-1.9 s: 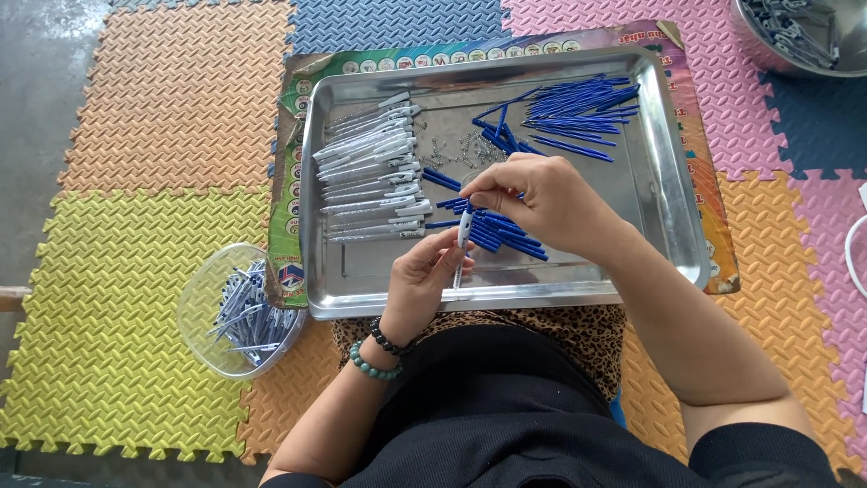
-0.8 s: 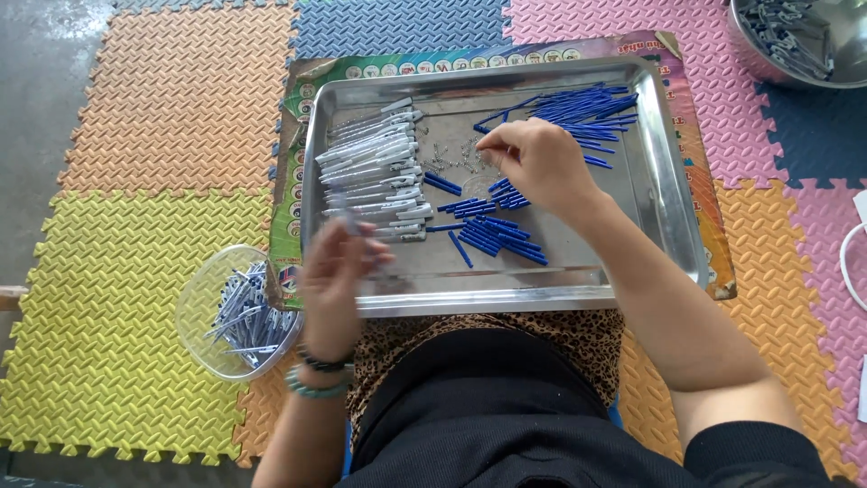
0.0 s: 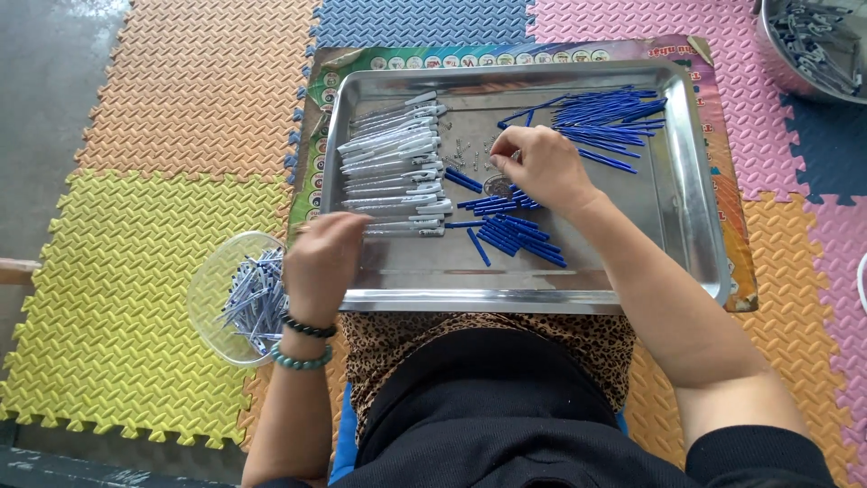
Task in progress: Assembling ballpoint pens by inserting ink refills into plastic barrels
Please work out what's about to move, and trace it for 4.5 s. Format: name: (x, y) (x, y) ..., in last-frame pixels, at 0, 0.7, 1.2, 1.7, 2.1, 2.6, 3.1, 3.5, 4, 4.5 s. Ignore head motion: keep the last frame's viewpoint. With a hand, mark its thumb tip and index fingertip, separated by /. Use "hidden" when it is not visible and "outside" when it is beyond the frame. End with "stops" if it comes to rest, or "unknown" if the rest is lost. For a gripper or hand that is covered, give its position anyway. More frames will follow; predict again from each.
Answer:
white and clear pen barrel: (400, 233) (449, 224) (487, 239) (466, 236) (463, 236) (469, 237) (477, 245) (481, 244) (477, 243) (470, 239)
thin blue ink refill: (600, 159) (600, 159) (600, 159) (592, 157) (588, 156) (583, 155) (533, 192) (513, 193) hidden hidden
small metal spring: (490, 153) (519, 189) (496, 214) hidden hidden hidden hidden hidden hidden hidden
left hand: (361, 227)/(368, 220) (450, 234)/(450, 216) (485, 255)/(486, 228) (469, 247)/(466, 223) (469, 248)/(464, 227) (475, 255)/(470, 222) (479, 264)/(477, 227) (481, 264)/(479, 229) (479, 262)/(476, 225) (475, 256)/(469, 219)
right hand: (498, 159)/(495, 158) (525, 191)/(525, 176) (504, 216)/(504, 204) (564, 168)/(562, 169) (620, 175)/(619, 165) (614, 152)/(617, 149) (579, 148)/(587, 137) (540, 157)/(547, 147) (574, 153)/(571, 150) (553, 162)/(547, 156)

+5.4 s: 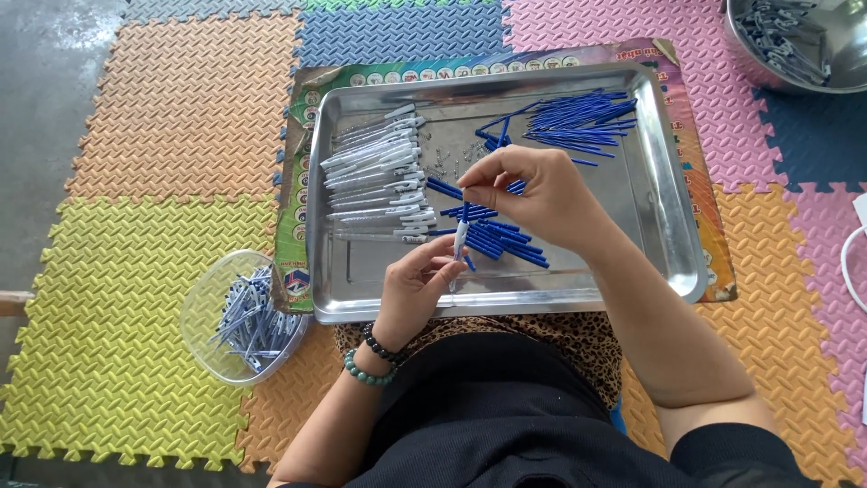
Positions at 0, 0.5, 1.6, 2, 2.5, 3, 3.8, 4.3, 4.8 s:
white and clear pen barrel: (458, 249) (456, 246) (436, 238) (318, 222) (220, 284) hidden hidden hidden hidden
white and clear pen barrel: hidden hidden (383, 237) (383, 237) (383, 237) (383, 237) (449, 182) (479, 195) (478, 198)
small metal spring: hidden hidden hidden hidden (483, 161) (487, 157) (482, 159) (487, 145) (485, 152)
left hand: (461, 269)/(457, 232) (459, 266)/(456, 229) (437, 247)/(432, 216) (333, 244)/(325, 219) (210, 296)/(182, 276) (384, 244)/(389, 234) (444, 177)/(443, 156) (480, 201)/(475, 170) (481, 201)/(476, 170)
right hand: (470, 194)/(464, 184) (470, 201)/(460, 194) (469, 160)/(466, 159) (476, 178)/(477, 171) (487, 162)/(481, 159) (492, 158)/(488, 156) (489, 151)/(484, 116) (492, 139)/(492, 125) (488, 152)/(490, 143)

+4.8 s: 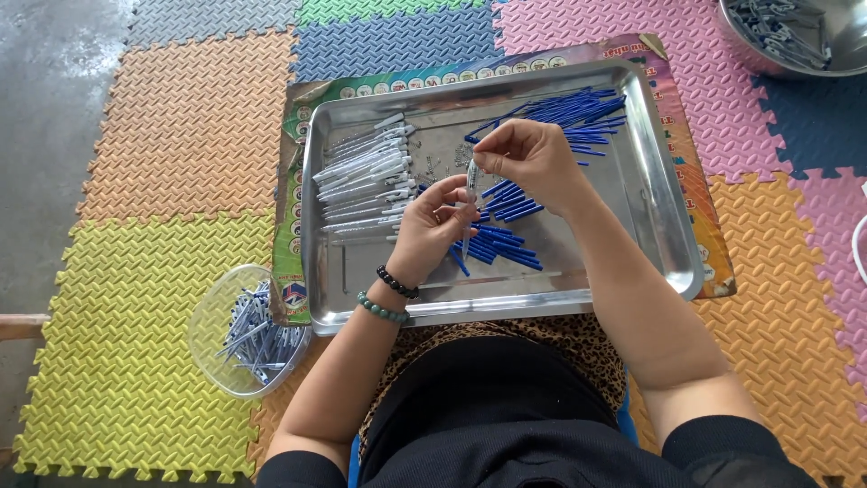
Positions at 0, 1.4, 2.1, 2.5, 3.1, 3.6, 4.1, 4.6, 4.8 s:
thin blue ink refill: (583, 164) (502, 141) (496, 162) hidden hidden hidden hidden hidden hidden
short blue pen plunger: hidden hidden hidden (493, 158) (485, 151) (469, 154) (488, 155) stops
right hand: (477, 158)/(478, 149) (515, 128)/(516, 129) (500, 129)/(508, 112) (504, 155)/(503, 144) (488, 143)/(482, 128) (471, 149)/(461, 147) (497, 127)/(492, 115) (493, 131)/(486, 116) (491, 132)/(485, 117)

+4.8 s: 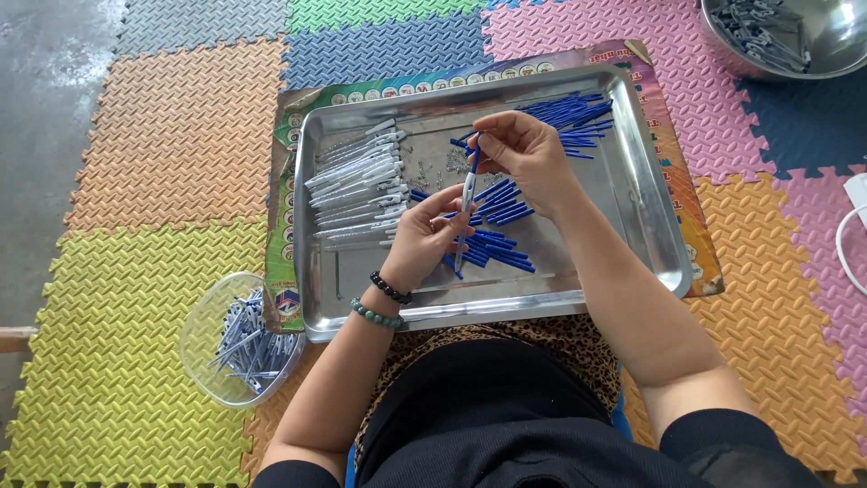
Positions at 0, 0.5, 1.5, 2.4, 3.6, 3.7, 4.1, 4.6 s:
white and clear pen barrel: (463, 217) (462, 216) (457, 214) (224, 303) hidden hidden hidden hidden
white and clear pen barrel: hidden hidden hidden hidden (420, 229) (449, 235) (473, 254) (481, 263)
small metal spring: hidden hidden hidden (474, 171) (458, 171) (451, 179) (462, 216) (482, 233)
left hand: (467, 215)/(464, 183) (465, 214)/(463, 185) (460, 211)/(456, 183) (220, 309)/(224, 302) (421, 234)/(417, 202) (454, 242)/(445, 204) (478, 261)/(470, 225) (485, 275)/(485, 244)
right hand: (483, 139)/(477, 124) (477, 149)/(474, 139) (468, 163)/(468, 165) (477, 176)/(476, 171) (463, 168)/(459, 153) (459, 177)/(454, 161) (466, 218)/(462, 202) (490, 238)/(484, 219)

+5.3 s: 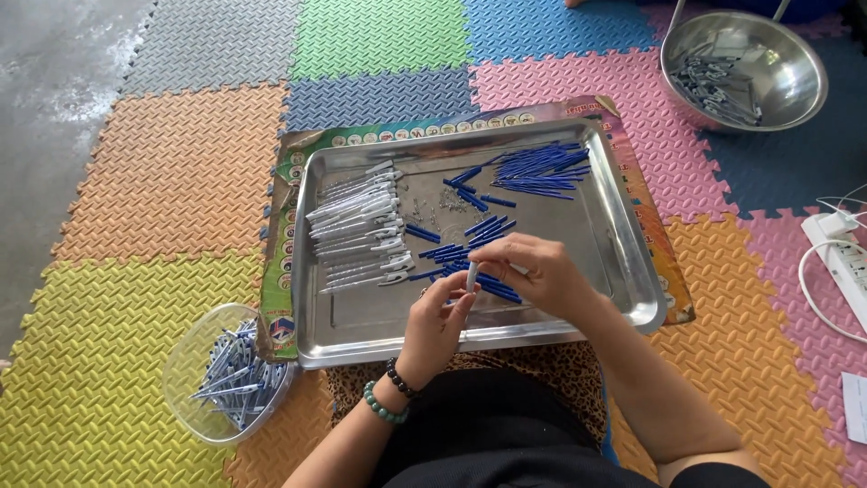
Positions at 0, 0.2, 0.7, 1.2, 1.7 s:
thin blue ink refill: (536, 192) (536, 192) (529, 193) (502, 203) (459, 233)
left hand: (474, 299)/(473, 268) (469, 299)/(467, 269) (461, 297)/(454, 264) (465, 294)/(461, 262) (472, 301)/(469, 268)
right hand: (484, 265)/(473, 257) (549, 197)/(542, 183) (560, 203)/(562, 200) (550, 175)/(559, 159) (500, 198)/(505, 179)

